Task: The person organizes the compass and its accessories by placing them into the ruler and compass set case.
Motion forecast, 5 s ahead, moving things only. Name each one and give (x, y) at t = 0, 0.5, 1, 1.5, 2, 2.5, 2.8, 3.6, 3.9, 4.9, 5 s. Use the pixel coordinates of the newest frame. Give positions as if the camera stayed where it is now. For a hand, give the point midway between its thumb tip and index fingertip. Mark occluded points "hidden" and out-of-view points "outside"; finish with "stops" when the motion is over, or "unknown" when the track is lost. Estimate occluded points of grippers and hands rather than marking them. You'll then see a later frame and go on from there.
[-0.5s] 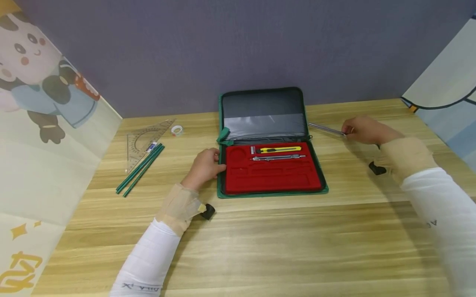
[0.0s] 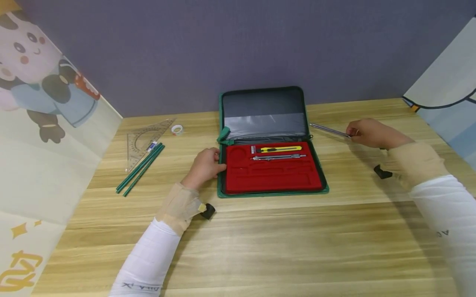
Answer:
large silver compass: (333, 131) (331, 133) (321, 137) (306, 142) (291, 149) (282, 157) (279, 161) stops
right hand: (353, 138) (350, 139) (341, 143) (326, 146) (310, 152) (303, 159) (300, 161) (296, 164) stops

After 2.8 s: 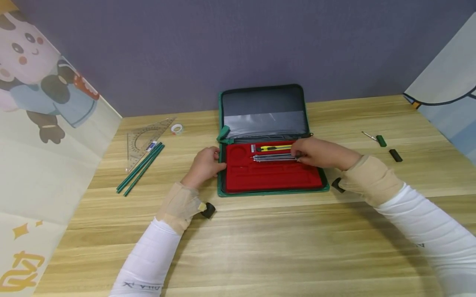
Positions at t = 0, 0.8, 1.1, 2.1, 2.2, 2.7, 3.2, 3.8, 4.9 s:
right hand: (300, 159) (297, 162) (296, 163) (295, 163) (296, 163) (296, 163) (298, 162) (298, 162) (317, 155)

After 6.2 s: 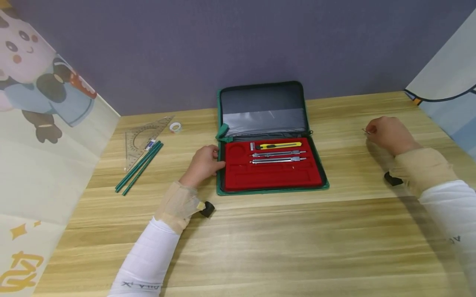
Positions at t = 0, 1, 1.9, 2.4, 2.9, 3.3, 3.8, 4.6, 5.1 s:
small silver compass attachment: (367, 132) (360, 137) (333, 147) (312, 156) (300, 164) stops
right hand: (373, 132) (369, 139) (341, 151) (322, 158) (308, 166) (306, 167) (314, 164) (376, 142) (404, 148)

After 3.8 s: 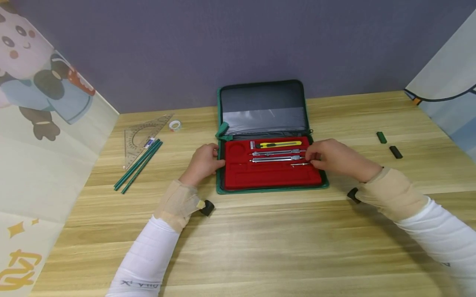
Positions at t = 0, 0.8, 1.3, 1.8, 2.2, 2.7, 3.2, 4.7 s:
small black lead case: (396, 152) (396, 152) (395, 151) (383, 150) (374, 149) (344, 151) (316, 156) (274, 165)
right hand: (314, 163) (375, 142) (403, 147) unknown

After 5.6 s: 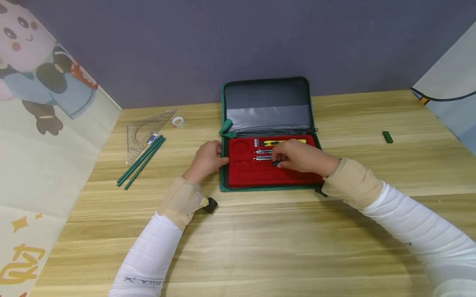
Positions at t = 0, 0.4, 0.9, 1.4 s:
right hand: (280, 166) (283, 165) (296, 156) (339, 138)

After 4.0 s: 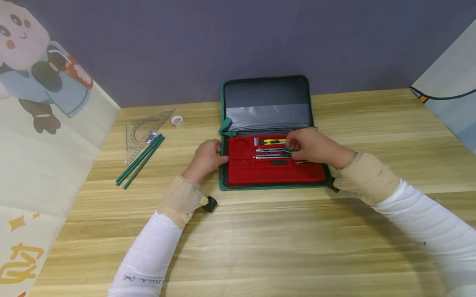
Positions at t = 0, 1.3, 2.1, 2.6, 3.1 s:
small green lead case: (288, 150) (261, 164) stops
right hand: (293, 152) (266, 165) (274, 163) (302, 144) (322, 138)

